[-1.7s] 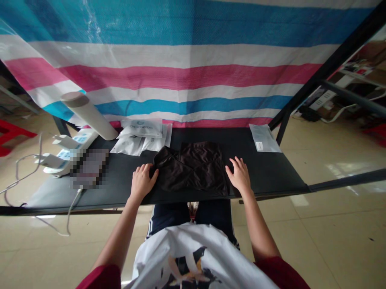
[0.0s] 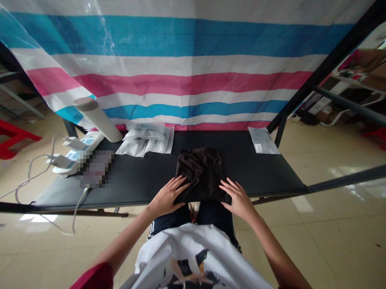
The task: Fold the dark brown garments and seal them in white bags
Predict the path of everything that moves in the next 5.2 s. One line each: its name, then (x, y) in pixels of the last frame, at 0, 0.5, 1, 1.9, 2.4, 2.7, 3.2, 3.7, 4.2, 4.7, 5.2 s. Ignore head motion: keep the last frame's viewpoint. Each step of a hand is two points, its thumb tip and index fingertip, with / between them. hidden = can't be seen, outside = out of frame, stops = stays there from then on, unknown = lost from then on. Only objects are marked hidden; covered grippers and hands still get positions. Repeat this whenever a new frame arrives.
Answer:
dark brown garment: (201, 174) (200, 166) (200, 167) (198, 174) (197, 180) (198, 175) (195, 165) (194, 164) (197, 159) (203, 165) (213, 175)
white zip bag with logo: hidden (198, 186) (198, 186) (198, 186) (196, 179) (198, 176) (198, 176) (198, 176) (194, 180) (181, 173) (181, 174)
left hand: (184, 204)/(191, 183) (181, 168)/(177, 170) (183, 166)/(180, 162) (175, 176)/(183, 177) (191, 204)/(202, 195) (190, 199)/(200, 179) (196, 170)/(187, 156) (190, 170)/(186, 160) (203, 200)/(206, 188) (182, 183)/(182, 180) (197, 183)/(190, 179)
right hand: (224, 201)/(218, 187) (222, 168)/(223, 173) (217, 164)/(218, 155) (222, 164)/(215, 168) (202, 158)/(197, 155) (205, 150)/(206, 144) (201, 185)/(195, 174) (195, 171)/(191, 164) (198, 155)/(197, 151) (205, 164)/(205, 162) (211, 173)/(209, 170)

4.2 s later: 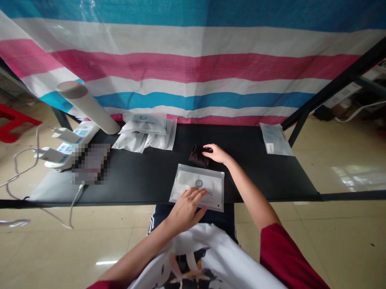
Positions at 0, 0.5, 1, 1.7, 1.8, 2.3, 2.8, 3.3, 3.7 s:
dark brown garment: (200, 156) (207, 163) (218, 175) (206, 169) (206, 168) (206, 175) hidden hidden hidden
white zip bag with logo: (198, 187) (183, 177) (183, 177) (188, 172) (186, 172) (187, 171) (192, 175) (193, 171) (192, 169)
left hand: (207, 208)/(210, 193) (183, 187)/(183, 182) (200, 186)/(193, 181) (199, 177)/(199, 181) (200, 178)/(200, 182) (200, 180)/(201, 183) (206, 180)/(206, 183) (206, 203)/(209, 183) (205, 190)/(205, 192)
right hand: (202, 153)/(201, 148) (209, 165)/(210, 161) (217, 177)/(213, 172) (200, 174)/(201, 170) (199, 172)/(200, 169) (202, 167)/(201, 170) (197, 172)/(194, 176) (209, 193)/(209, 184) (206, 188)/(213, 183)

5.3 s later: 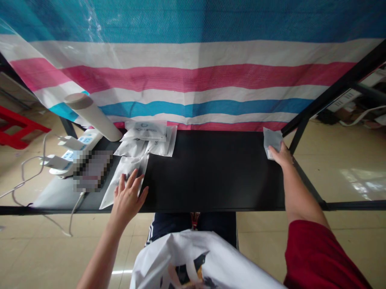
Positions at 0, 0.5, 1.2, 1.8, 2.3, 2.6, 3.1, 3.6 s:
white zip bag with barcode label: hidden (203, 177) (199, 188) (193, 180) (196, 179) stops
dark brown garment: hidden hidden hidden hidden (199, 173) (198, 172) (225, 175) (201, 178)
left hand: (147, 187)/(145, 176) (176, 171)/(173, 161) (204, 160)/(204, 162) (201, 153)/(202, 150) (195, 176)/(186, 159) unknown

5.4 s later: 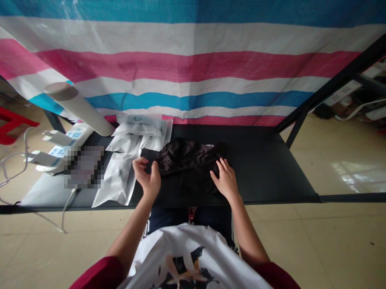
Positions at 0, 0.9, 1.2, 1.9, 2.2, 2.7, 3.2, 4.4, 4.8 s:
dark brown garment: (187, 165) (193, 167) (193, 166) (194, 167) (194, 166) (203, 168) (206, 168) (202, 166) (202, 165)
left hand: (159, 161)/(155, 161) (189, 184)/(180, 158) (189, 181)/(176, 157) (160, 173)/(156, 173) (163, 168)/(151, 162) (181, 157)/(179, 152) (196, 183)/(196, 167) (177, 176)/(174, 176) (181, 166)/(177, 161)
right hand: (212, 171)/(216, 161) (209, 161)/(212, 151) (212, 156)/(220, 147) (242, 163)/(245, 158) (242, 163)/(244, 157) (242, 163)/(244, 157) (237, 168)/(239, 160) (225, 171)/(226, 170) (222, 166)/(227, 157)

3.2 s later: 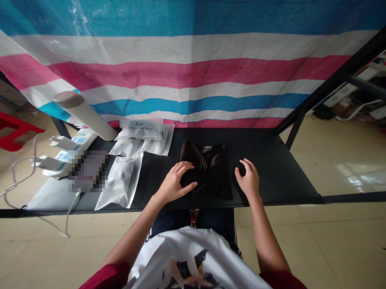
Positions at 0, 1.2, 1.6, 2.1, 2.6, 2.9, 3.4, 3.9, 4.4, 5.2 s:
white zip bag with barcode label: hidden (199, 181) (199, 181) (199, 181) (199, 181) (199, 181) (184, 182) (185, 184) stops
dark brown garment: (206, 170) (202, 168) (202, 168) (204, 171) (202, 177) (202, 176) (192, 174) (198, 175) (193, 170) (198, 165)
left hand: (196, 184)/(195, 169) (177, 178)/(174, 179) (182, 168)/(177, 164) (180, 172)/(180, 173) (177, 176)/(178, 182) (169, 181)/(180, 183) (197, 214)/(201, 199) (190, 211)/(203, 196) (192, 177)/(187, 170) (193, 197)/(193, 187)
right hand: (236, 169)/(238, 161) (225, 172)/(226, 172) (222, 167)/(227, 158) (224, 168)/(225, 169) (232, 174)/(230, 178) (236, 171)/(228, 172) (204, 185)/(192, 176) (199, 172)/(197, 164) (203, 189)/(199, 177) (196, 155)/(197, 152)

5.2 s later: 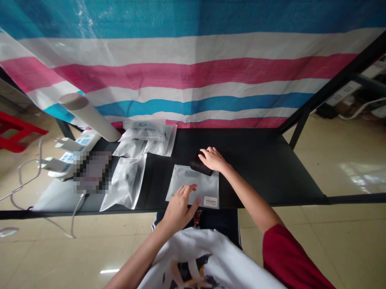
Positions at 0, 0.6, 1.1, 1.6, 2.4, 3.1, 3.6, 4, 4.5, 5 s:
white zip bag with barcode label: (194, 186) (183, 172) (185, 175) (187, 172) (193, 171) (195, 180) (193, 177) (192, 175) (191, 178) (199, 201)
dark brown garment: (201, 165) (216, 179) (226, 192) (217, 184) (202, 171) hidden hidden hidden hidden hidden
left hand: (198, 198)/(197, 188) (185, 188)/(181, 174) (201, 188)/(197, 182) (194, 180)/(195, 183) (203, 183)/(201, 188) (208, 185)/(207, 188) (212, 186)/(207, 183) (205, 207)/(211, 190) (207, 197)/(207, 199) (216, 227)/(220, 230)
right hand: (199, 156)/(200, 152) (218, 177)/(217, 168) (227, 192)/(227, 185) unknown

